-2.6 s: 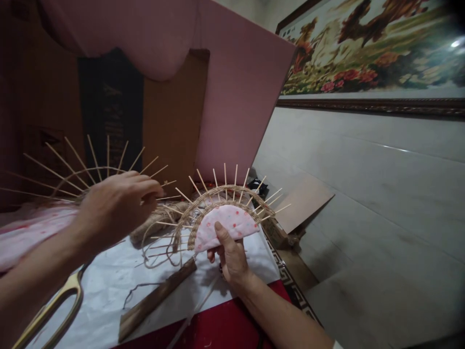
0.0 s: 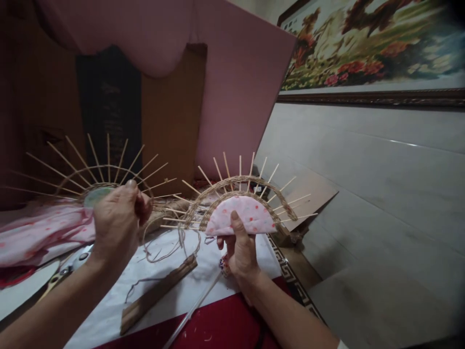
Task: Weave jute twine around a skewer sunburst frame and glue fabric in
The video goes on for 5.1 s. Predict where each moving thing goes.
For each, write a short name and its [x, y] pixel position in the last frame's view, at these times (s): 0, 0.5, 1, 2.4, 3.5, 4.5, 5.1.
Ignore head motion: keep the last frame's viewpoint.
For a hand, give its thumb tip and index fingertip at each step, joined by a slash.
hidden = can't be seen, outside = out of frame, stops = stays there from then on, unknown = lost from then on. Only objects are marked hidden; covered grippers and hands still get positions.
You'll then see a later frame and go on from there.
skewer sunburst frame with pink dotted fabric: [241, 201] [245, 198] [246, 198] [237, 200] [241, 201] [231, 205] [230, 203]
jute twine strand: [147, 238] [194, 237] [193, 238] [193, 245] [193, 245] [164, 249] [164, 244]
left hand: [143, 184]/[144, 201] [192, 224]/[191, 226] [192, 222]/[189, 231] [187, 225]/[177, 232] [194, 229]/[193, 237] [190, 222]/[187, 223] [175, 216]/[162, 226]
right hand: [233, 213]/[232, 215] [241, 209]/[239, 215] [243, 211]/[239, 215] [231, 216]/[230, 227] [221, 224]/[224, 236] [225, 221]/[228, 235] [218, 229]/[218, 244]

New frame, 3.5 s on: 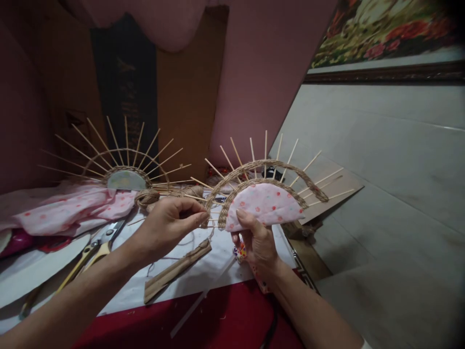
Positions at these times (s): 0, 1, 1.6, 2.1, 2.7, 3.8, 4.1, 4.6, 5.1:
skewer sunburst frame with pink dotted fabric: [260, 189] [248, 193] [248, 191] [249, 191] [243, 193] [239, 193] [241, 193] [243, 193] [246, 192]
jute twine strand: [209, 231] [181, 232] [181, 227] [175, 229] [172, 236] [170, 226] [170, 223] [170, 218] [173, 215]
left hand: [211, 215]/[209, 223] [206, 208]/[203, 209] [192, 200]/[179, 209] [197, 206]/[197, 210] [198, 210]/[201, 213] [188, 201]/[192, 202] [185, 200]/[187, 202] [184, 197]/[184, 199] [174, 200]/[171, 206]

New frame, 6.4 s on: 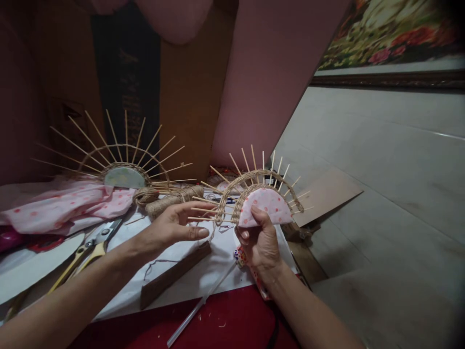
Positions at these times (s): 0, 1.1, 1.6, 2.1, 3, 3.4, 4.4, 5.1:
jute twine strand: [209, 233] [205, 238] [209, 231] [211, 232] [213, 232] [213, 233] [181, 225] [184, 230]
left hand: [209, 232]/[216, 211] [210, 223]/[216, 233] [212, 222]/[209, 241] [198, 210]/[196, 216] [197, 218]/[196, 221] [213, 220]/[206, 229] [196, 206]/[190, 209] [204, 213]/[196, 216]
right hand: [251, 207]/[253, 219] [251, 206]/[250, 217] [252, 206]/[251, 215] [249, 208]/[250, 217] [245, 208]/[245, 219] [242, 213]/[242, 222] [248, 207]/[252, 219] [246, 211]/[249, 222]

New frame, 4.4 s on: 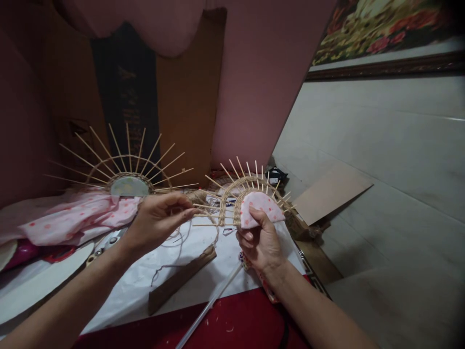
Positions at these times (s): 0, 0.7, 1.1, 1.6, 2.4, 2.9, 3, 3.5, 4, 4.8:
skewer sunburst frame with pink dotted fabric: [253, 196] [253, 196] [253, 194] [256, 194] [250, 195] [246, 198] [245, 197] [247, 197] [248, 196] [242, 200]
jute twine strand: [183, 231] [186, 235] [184, 231] [181, 231] [180, 237] [182, 233] [183, 238] [190, 241] [193, 245] [181, 243]
left hand: [196, 211]/[191, 214] [205, 217]/[197, 220] [199, 212]/[188, 219] [199, 213]/[194, 218] [196, 218]/[195, 219] [201, 215]/[196, 218] [207, 218]/[201, 221] [206, 220]/[202, 221] [205, 230]/[199, 230] [198, 223]/[192, 231]
right hand: [249, 209]/[254, 220] [247, 213]/[251, 223] [245, 215]/[249, 227] [245, 213]/[248, 223] [239, 219]/[243, 232] [242, 218]/[245, 229] [241, 218]/[243, 230] [242, 218]/[244, 230] [240, 218]/[241, 230] [240, 222]/[242, 236]

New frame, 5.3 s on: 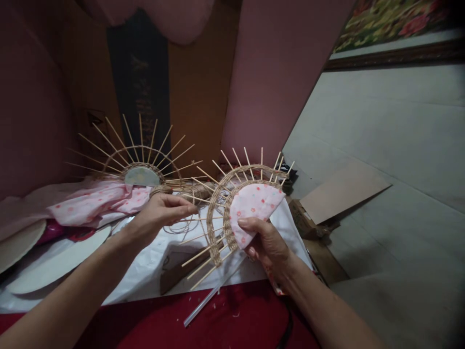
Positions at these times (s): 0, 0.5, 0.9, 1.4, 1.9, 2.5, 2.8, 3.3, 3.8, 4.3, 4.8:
skewer sunburst frame with pink dotted fabric: [243, 196] [241, 197] [238, 200] [237, 200] [235, 202] [232, 206] [230, 207] [230, 209] [229, 218] [231, 210] [234, 203]
jute twine strand: [183, 223] [185, 234] [183, 234] [180, 233] [181, 231] [174, 233] [176, 235] [178, 234] [181, 233] [175, 228] [177, 231]
left hand: [197, 209]/[193, 215] [205, 217]/[206, 219] [199, 214]/[197, 216] [197, 209]/[195, 211] [196, 208]/[195, 212] [195, 214]/[178, 224] [202, 214]/[184, 225] [204, 216]/[182, 225] [188, 221]/[180, 226] [176, 203]/[172, 206] [194, 211]/[196, 210]
right hand: [240, 220]/[243, 236] [237, 221]/[240, 237] [234, 225]/[236, 241] [234, 224]/[236, 237] [233, 227]/[235, 241] [237, 235]/[238, 247] [236, 237]/[239, 250] [236, 239]/[240, 254] [241, 246]/[244, 259] [238, 240]/[240, 246] [231, 232]/[237, 243]

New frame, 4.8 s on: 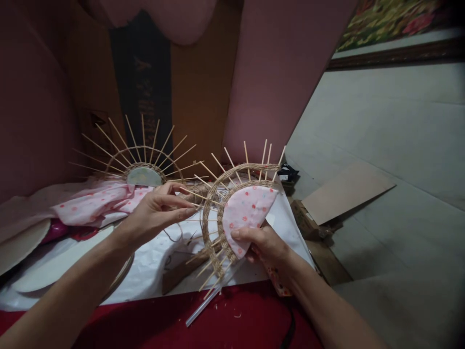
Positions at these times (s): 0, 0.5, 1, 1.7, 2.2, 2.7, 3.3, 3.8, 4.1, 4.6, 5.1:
skewer sunburst frame with pink dotted fabric: [235, 203] [234, 203] [228, 215] [227, 222] [225, 225] [226, 225] [229, 220] [228, 221] [226, 217] [222, 223] [224, 234]
jute twine strand: [179, 231] [182, 232] [174, 228] [173, 233] [176, 234] [177, 234] [177, 228] [173, 227] [174, 230] [173, 230] [170, 225]
left hand: [196, 211]/[198, 210] [199, 209]/[201, 213] [190, 203]/[190, 207] [193, 212]/[188, 218] [194, 208]/[189, 215] [192, 208]/[188, 214] [181, 201]/[170, 206] [180, 198]/[170, 211] [190, 210]/[185, 218] [188, 211]/[191, 208] [176, 206]/[168, 212]
right hand: [233, 232]/[239, 244] [229, 235]/[238, 248] [237, 243]/[244, 251] [247, 249]/[246, 259] [244, 252]/[247, 261] [247, 257]/[243, 256] [247, 252]/[247, 255] [244, 252]/[249, 255] [237, 251]/[244, 255] [238, 257]/[244, 259] [252, 266]/[246, 261]

